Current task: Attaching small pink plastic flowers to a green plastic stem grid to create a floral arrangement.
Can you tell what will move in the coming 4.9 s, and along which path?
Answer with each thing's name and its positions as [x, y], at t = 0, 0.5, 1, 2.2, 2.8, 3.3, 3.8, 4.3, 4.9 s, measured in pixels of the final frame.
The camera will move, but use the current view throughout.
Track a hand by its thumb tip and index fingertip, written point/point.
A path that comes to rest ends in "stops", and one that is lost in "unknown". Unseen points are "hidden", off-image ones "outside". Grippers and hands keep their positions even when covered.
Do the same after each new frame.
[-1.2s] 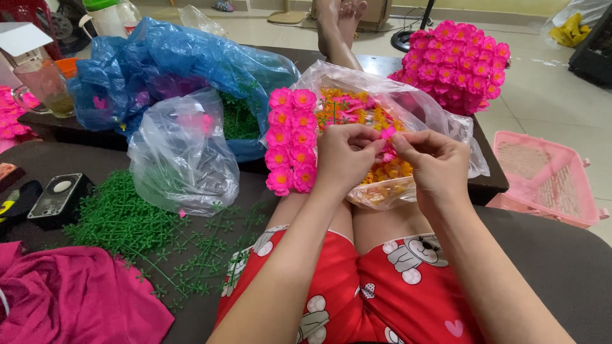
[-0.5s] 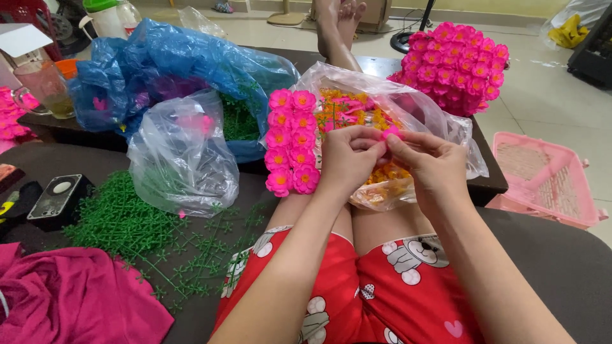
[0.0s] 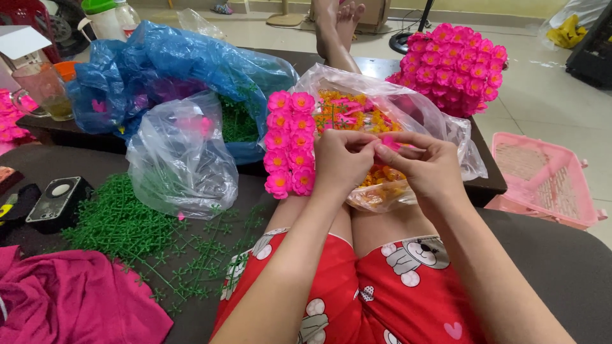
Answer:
pink flower with yellow center: [389, 142] [423, 143] [434, 138] [424, 145] [413, 149] [416, 141] [418, 147] [436, 146] [411, 141]
pink petal layer: hidden hidden hidden [396, 144] [384, 136] [389, 144] [388, 146] [411, 140] [379, 146]
left hand: [376, 142]/[378, 136] [374, 159]/[372, 144] [376, 167]/[374, 165] [391, 155]/[390, 148] [370, 140]/[368, 140] [378, 144]/[377, 148] [388, 147]/[381, 136] [378, 142]/[382, 142] [371, 140]/[370, 135]
right hand: [367, 149]/[378, 134] [407, 136]/[416, 128] [410, 149]/[431, 125] [399, 156]/[424, 135] [391, 156]/[411, 131] [389, 151]/[414, 131] [386, 152]/[415, 134] [406, 149]/[430, 137] [387, 147]/[410, 134]

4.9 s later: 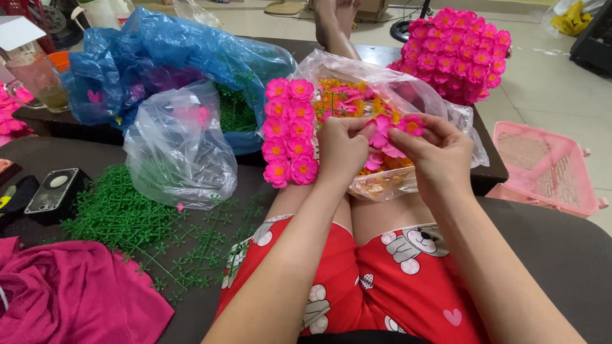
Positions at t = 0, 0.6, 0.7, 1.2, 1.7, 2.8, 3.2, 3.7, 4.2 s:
pink flower with yellow center: [412, 125] [418, 130] [414, 128] [419, 132] [401, 123] [409, 126] [427, 125] [398, 115] [404, 129]
pink petal layer: [380, 131] [382, 130] [379, 129] [388, 133] [373, 129] [374, 129] [353, 129] [374, 121] [377, 134]
left hand: [371, 125]/[370, 120] [382, 131]/[368, 125] [379, 133]/[364, 124] [375, 142]/[388, 139] [385, 125]/[380, 131] [382, 132]/[379, 136] [369, 128]/[362, 138] [378, 114]/[376, 120] [378, 132]/[378, 121]
right hand: [388, 131]/[411, 118] [392, 134]/[417, 120] [388, 136]/[411, 119] [392, 136]/[413, 123] [378, 144]/[400, 114] [391, 136]/[412, 119] [403, 133]/[426, 115] [378, 126]/[400, 101] [381, 134]/[404, 120]

